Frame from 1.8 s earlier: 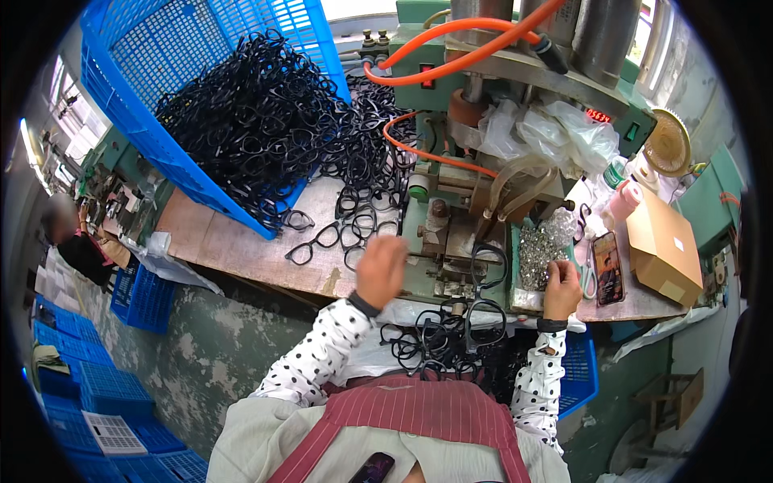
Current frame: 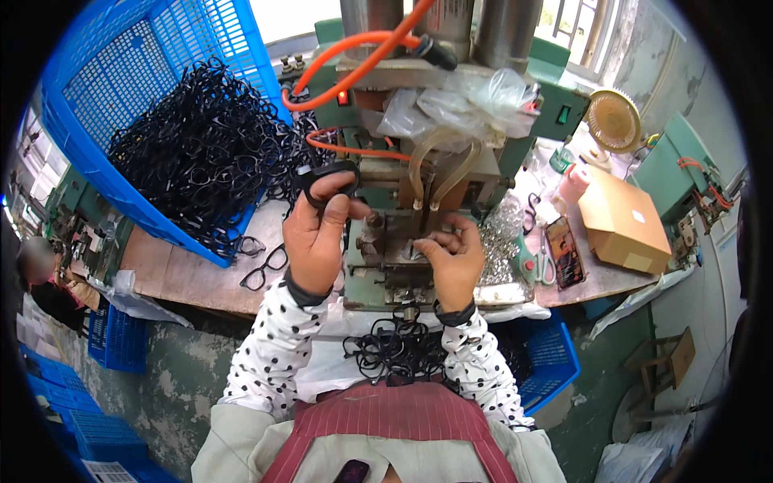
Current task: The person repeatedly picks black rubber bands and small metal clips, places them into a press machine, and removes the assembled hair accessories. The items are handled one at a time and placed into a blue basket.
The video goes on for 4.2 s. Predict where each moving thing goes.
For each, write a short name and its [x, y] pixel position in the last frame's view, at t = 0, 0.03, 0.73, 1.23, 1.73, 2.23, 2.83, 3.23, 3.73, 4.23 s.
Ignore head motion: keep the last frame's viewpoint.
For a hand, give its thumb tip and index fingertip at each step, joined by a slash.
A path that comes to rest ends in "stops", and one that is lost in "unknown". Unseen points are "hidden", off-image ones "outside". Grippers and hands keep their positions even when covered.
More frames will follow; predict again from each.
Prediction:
black eyeglass frame: [327, 182] [328, 184] [430, 297] [435, 294] [435, 294] [435, 294] hidden hidden hidden hidden
black eyeglass frame: [265, 268] [265, 268] [265, 268] [265, 268] [270, 314] [286, 253] [341, 190] [434, 294] [441, 293] [451, 307]
left hand: [347, 213]/[354, 194] [338, 199]/[347, 181] [412, 309]/[446, 294] [340, 284]/[337, 264] [278, 328]/[286, 314] [286, 261]/[282, 258] [340, 199]/[345, 191] [421, 308]/[444, 295] [425, 309]/[446, 295] [304, 194]/[296, 178]
right hand: [419, 241]/[439, 218] [419, 241]/[439, 218] [501, 265]/[510, 263] [498, 261]/[503, 258] [508, 256]/[510, 254] [466, 246]/[468, 239] [423, 238]/[449, 216] [482, 231]/[500, 216] [494, 259]/[504, 254] [498, 259]/[501, 256]

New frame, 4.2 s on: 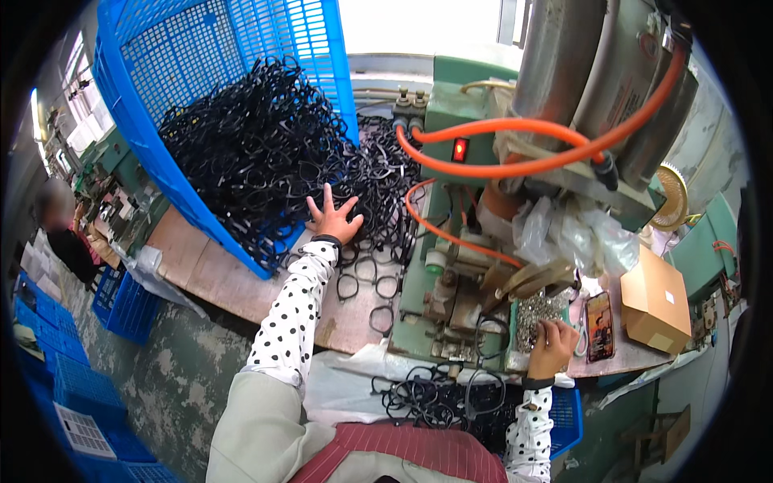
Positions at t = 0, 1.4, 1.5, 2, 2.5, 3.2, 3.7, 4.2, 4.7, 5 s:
black eyeglass frame: hidden [356, 265] [402, 291] [446, 254] [487, 363] [486, 363] [486, 363] [486, 363] [454, 381] hidden
black eyeglass frame: hidden hidden hidden hidden hidden hidden hidden [362, 252] [455, 328] [423, 245]
left hand: [361, 221]/[356, 202] [357, 269]/[357, 268] [394, 291]/[390, 279] [434, 261]/[438, 247] [468, 365]/[498, 359] [399, 281]/[405, 269] [362, 270]/[368, 268] [358, 255]/[352, 256] [449, 349]/[464, 345] [424, 251]/[432, 241]
right hand: [542, 326]/[546, 323] [523, 307]/[526, 302] [509, 309]/[514, 302] [487, 301]/[514, 282] [548, 316]/[559, 310] [537, 318]/[539, 317] [539, 323]/[540, 320] [506, 319]/[509, 306] [482, 298]/[510, 273] [487, 305]/[511, 279]

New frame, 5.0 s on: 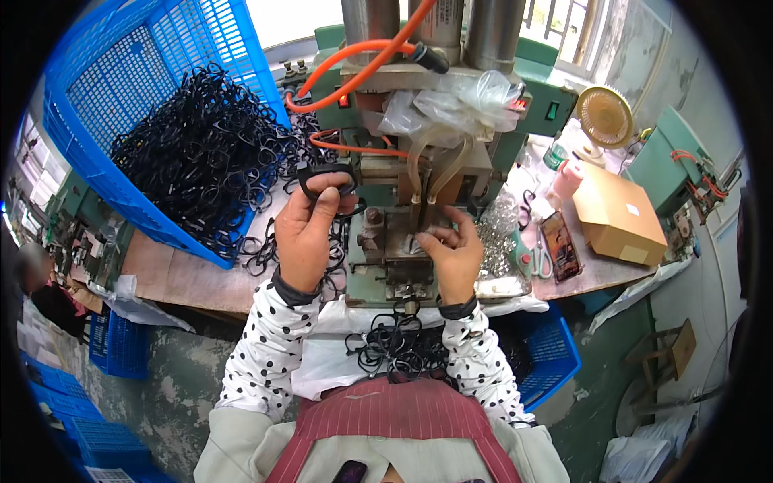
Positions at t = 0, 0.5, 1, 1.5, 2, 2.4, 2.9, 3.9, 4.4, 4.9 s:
black eyeglass frame: [326, 182] [368, 231] [426, 291] [434, 290] [428, 287] [428, 287] [428, 287] hidden hidden hidden
black eyeglass frame: hidden hidden hidden hidden hidden [306, 269] [328, 265] [360, 219] [424, 299] [435, 292]
left hand: [332, 189]/[341, 181] [368, 237]/[373, 225] [414, 299]/[440, 290] [422, 296]/[448, 282] [322, 267]/[319, 259] [305, 269]/[301, 262] [321, 257]/[319, 242] [360, 217]/[362, 195] [416, 300]/[439, 287] [425, 297]/[447, 281]
right hand: [421, 236]/[442, 208] [414, 236]/[437, 207] [434, 231]/[455, 204] [499, 253]/[505, 254] [497, 250]/[499, 249] [503, 254]/[502, 247] [456, 247]/[454, 234] [417, 234]/[443, 205] [441, 225]/[461, 199] [492, 249]/[497, 247]

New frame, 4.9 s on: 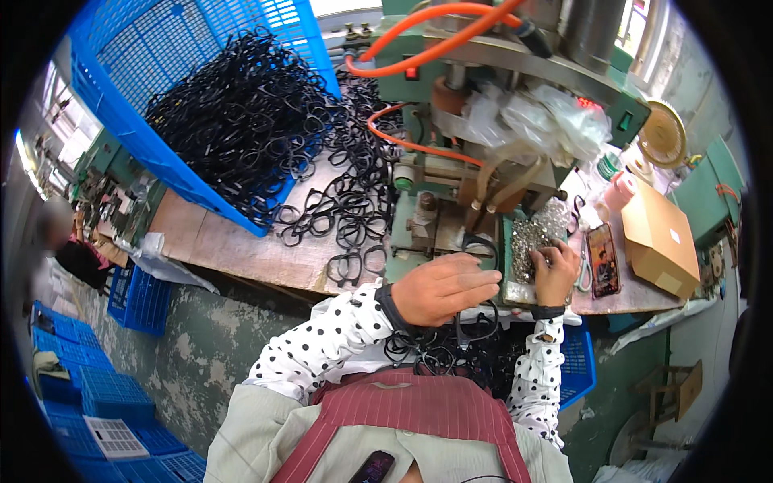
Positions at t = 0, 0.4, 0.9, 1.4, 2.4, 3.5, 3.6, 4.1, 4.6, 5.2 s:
black eyeglass frame: hidden hidden [325, 210] [352, 200] [479, 292] [473, 290] [473, 290] [473, 290] hidden hidden
black eyeglass frame: hidden hidden hidden hidden hidden [356, 197] [353, 207] [395, 239] [478, 292] [477, 288]
left hand: [468, 297]/[494, 285] [365, 215]/[361, 205] [326, 198]/[326, 205] [358, 206]/[353, 187] [466, 299]/[494, 286] [355, 209]/[354, 206] [360, 211]/[356, 210] [390, 237]/[392, 219] [468, 298]/[496, 289] [454, 311]/[466, 289]
right hand: [536, 254]/[542, 253] [546, 254]/[549, 249] [548, 254]/[552, 247] [499, 244]/[497, 232] [539, 266]/[548, 262] [544, 256]/[546, 251] [532, 251]/[535, 246] [479, 239]/[498, 219] [539, 230]/[558, 216] [549, 253]/[550, 251]

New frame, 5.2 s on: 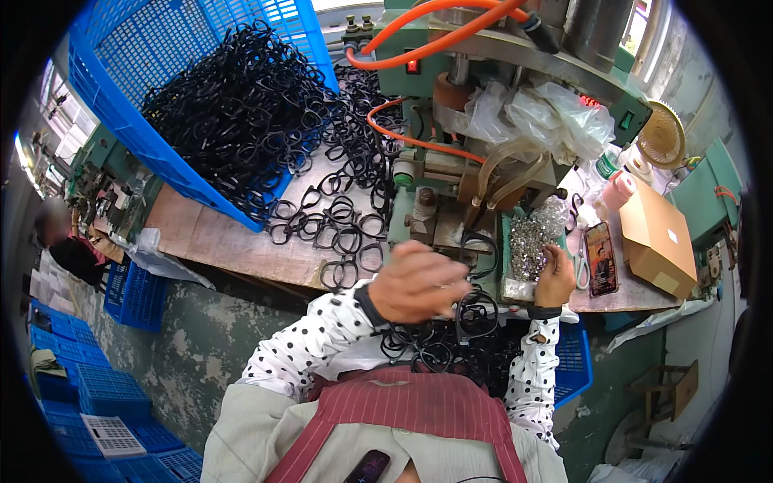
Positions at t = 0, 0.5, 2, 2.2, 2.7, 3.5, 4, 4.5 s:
black eyeglass frame: hidden [346, 218] [476, 286] [475, 285] [477, 287] [477, 287] hidden hidden
black eyeglass frame: hidden hidden hidden hidden [336, 158] [400, 225] [462, 304] [478, 289]
left hand: [454, 307]/[466, 285] [350, 224]/[358, 219] [462, 301]/[495, 293] [464, 302]/[494, 292] [353, 165]/[340, 153] [414, 251]/[427, 238] [468, 319]/[491, 308] [467, 306]/[497, 292]
right hand: [548, 251]/[550, 249] [547, 251]/[550, 247] [547, 255]/[558, 250] [537, 258]/[544, 258] [550, 252]/[552, 249] [510, 242]/[510, 229] [475, 224]/[504, 199] [543, 265]/[553, 259]

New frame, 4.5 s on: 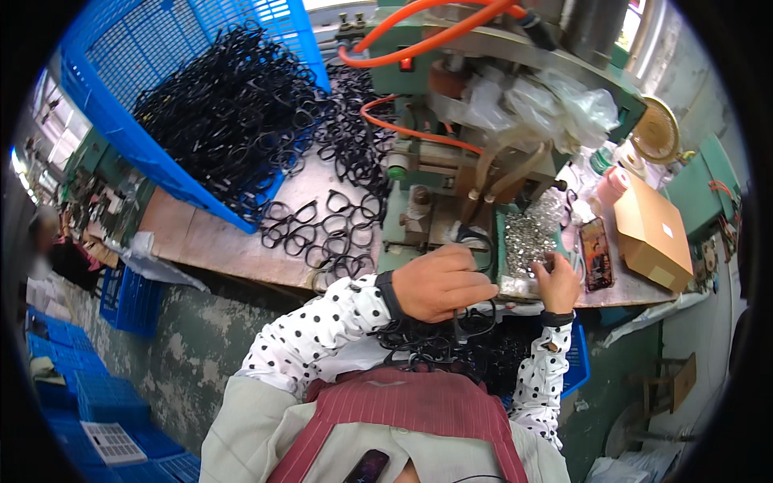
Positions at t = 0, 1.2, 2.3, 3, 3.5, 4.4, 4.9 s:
black eyeglass frame: hidden [349, 243] [470, 284] [472, 286] [472, 286] hidden hidden
black eyeglass frame: hidden hidden hidden hidden [353, 222] [459, 295] [409, 159]
left hand: [464, 304]/[494, 290] [350, 238]/[343, 247] [465, 298]/[486, 281] [375, 270]/[388, 260] [354, 229]/[360, 224] [459, 317]/[480, 309] [398, 173]/[406, 156]
right hand: [538, 261]/[548, 254] [526, 238]/[525, 228] [538, 235]/[551, 224] [542, 249]/[545, 246] [539, 249]/[540, 243] [463, 224]/[490, 199] [465, 226]/[490, 193]

